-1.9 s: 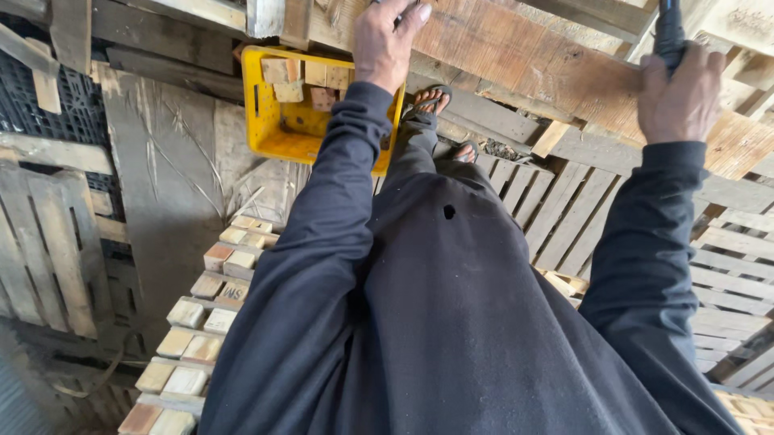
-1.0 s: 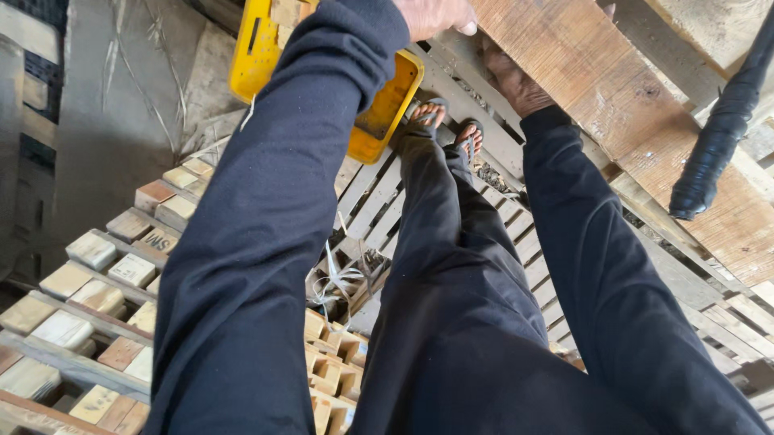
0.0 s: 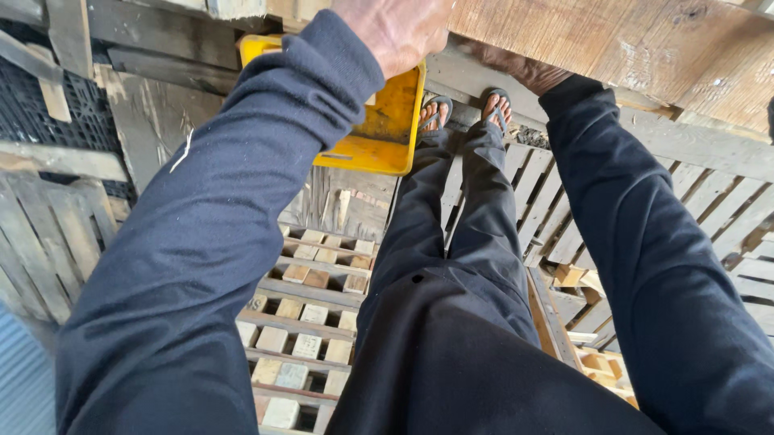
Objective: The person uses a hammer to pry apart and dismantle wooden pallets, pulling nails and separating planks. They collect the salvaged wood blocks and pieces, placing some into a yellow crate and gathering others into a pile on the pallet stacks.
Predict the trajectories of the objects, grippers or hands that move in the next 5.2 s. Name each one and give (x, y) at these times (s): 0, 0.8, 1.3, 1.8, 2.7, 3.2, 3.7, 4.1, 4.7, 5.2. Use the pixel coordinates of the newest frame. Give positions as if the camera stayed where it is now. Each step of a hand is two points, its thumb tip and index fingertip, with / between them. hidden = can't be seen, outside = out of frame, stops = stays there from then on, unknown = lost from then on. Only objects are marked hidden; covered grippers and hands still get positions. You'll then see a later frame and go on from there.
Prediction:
reddish wooden plank with attached blocks: (617, 42) (626, 31) (670, 15) (667, 0) outside outside outside (677, 2) outside (703, 2)
right hand: outside outside (531, 30)/outside (528, 42)/outside (498, 28)/outside (544, 25)/outside (524, 30)/outside (536, 19)/outside (532, 37)/outside (497, 74)/(547, 1)

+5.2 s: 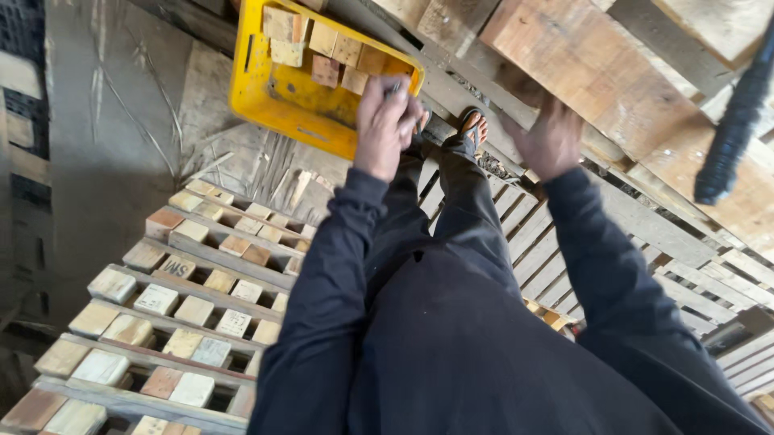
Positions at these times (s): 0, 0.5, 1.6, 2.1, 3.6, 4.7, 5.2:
claw hammer with black wrapped handle: (745, 97) (731, 62) (568, 123) (575, 99) outside (595, 147) (613, 146)
left hand: (401, 88)/(405, 86) (476, 111)/(476, 104) outside (548, 1)/(536, 1) outside outside (549, 29)/(553, 15)
right hand: (498, 118)/(548, 76) (710, 90)/(757, 79) (554, 170)/(550, 177) (566, 165)/(557, 173) outside/(759, 167) (562, 204)/(549, 199) (567, 211)/(559, 199)

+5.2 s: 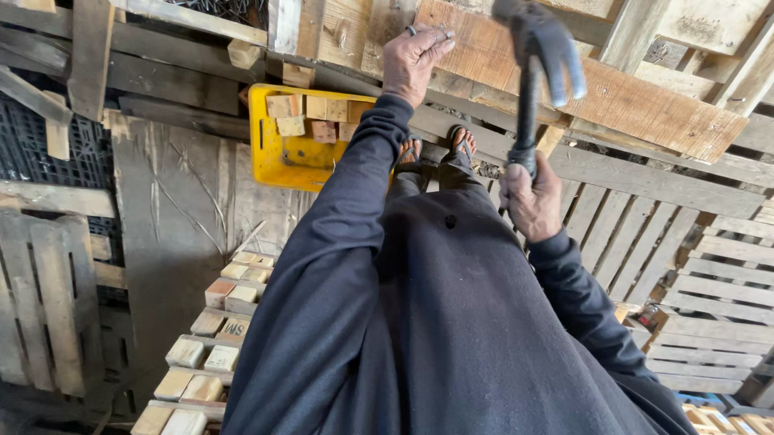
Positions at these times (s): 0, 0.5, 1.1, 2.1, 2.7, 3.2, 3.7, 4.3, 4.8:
claw hammer with black wrapped handle: (530, 103) (662, 125) (518, 125) (505, 111) (480, 51) outside outside hidden hidden
reddish wooden plank with attached blocks: (583, 87) (583, 87) (583, 87) (583, 87) (583, 87) (583, 87) (540, 75) (472, 62) (268, 392)
left hand: (454, 38)/(453, 28) outside outside/(427, 7) outside/(420, 10) outside/(392, 5) outside outside (480, 133)/(452, 112) (373, 289)/(319, 277)
right hand: (512, 163)/(510, 160) (549, 173)/(541, 151) (536, 161)/(533, 161) (501, 160)/(506, 167) (503, 104)/(509, 107) outside (536, 37)/(538, 27) (511, 3)/outside (210, 317)/(201, 304)

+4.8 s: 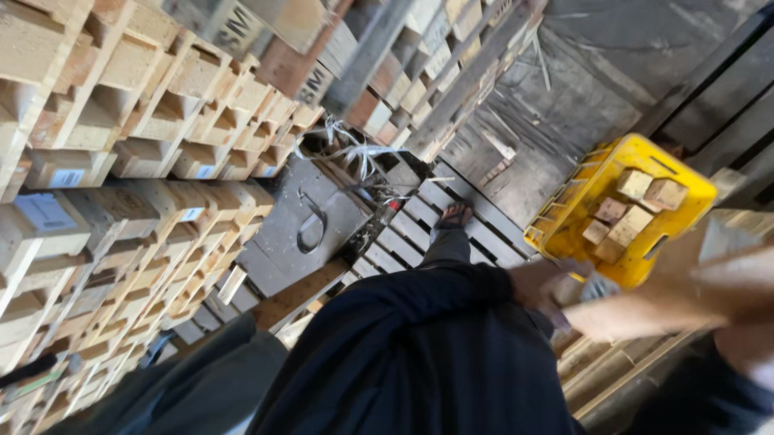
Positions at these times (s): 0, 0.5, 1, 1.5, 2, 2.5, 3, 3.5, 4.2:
reddish wooden plank with attached blocks: (689, 296) outside outside outside outside outside outside hidden hidden
left hand: (564, 333)/(590, 270) (309, 145)/(271, 137) (262, 108)/(247, 98) (254, 104)/(257, 102) (318, 91)/(296, 93) (423, 342)/(426, 353) (421, 239)/(427, 230) (471, 244)/(473, 229) (580, 237)/(593, 217)
right hand: outside outside outside outside (461, 61)/(458, 64) (505, 245)/(500, 242) (503, 298)/(499, 294) (566, 330)/(558, 323) (564, 258)/(555, 259)

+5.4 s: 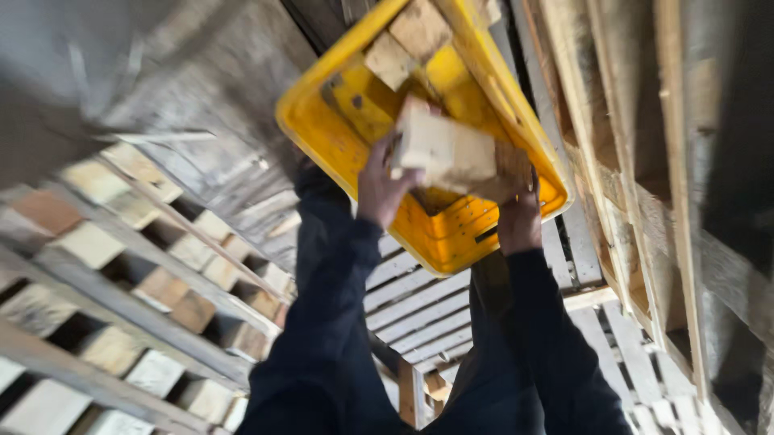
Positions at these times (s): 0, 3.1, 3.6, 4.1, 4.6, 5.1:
bunch of pinkish and pale wooden blocks: (426, 119) (426, 119) (426, 119) (426, 119) (413, 119) (410, 116)
right hand: (519, 174)/(528, 145) outside outside outside (463, 128)/(461, 141) (459, 117)/(454, 122)

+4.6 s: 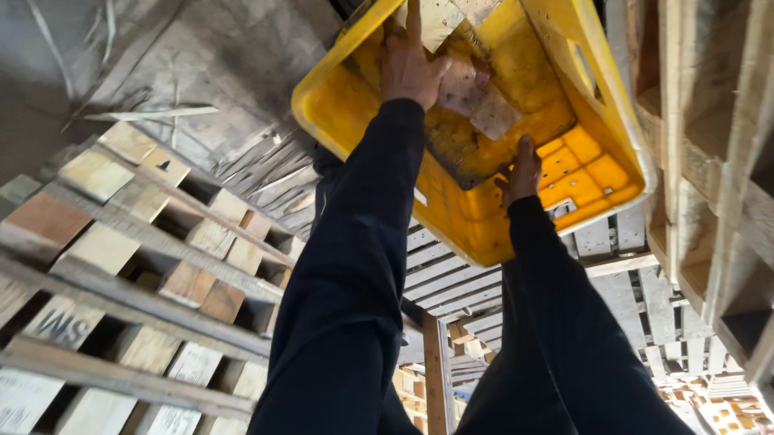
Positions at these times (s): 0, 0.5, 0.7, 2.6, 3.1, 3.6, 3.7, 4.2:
left hand: (450, 56)/outside (431, 76)/(386, 15) (445, 91)/(409, 35) unknown
right hand: (528, 105)/(519, 115) (517, 82)/(507, 83) (514, 78)/(497, 78) unknown

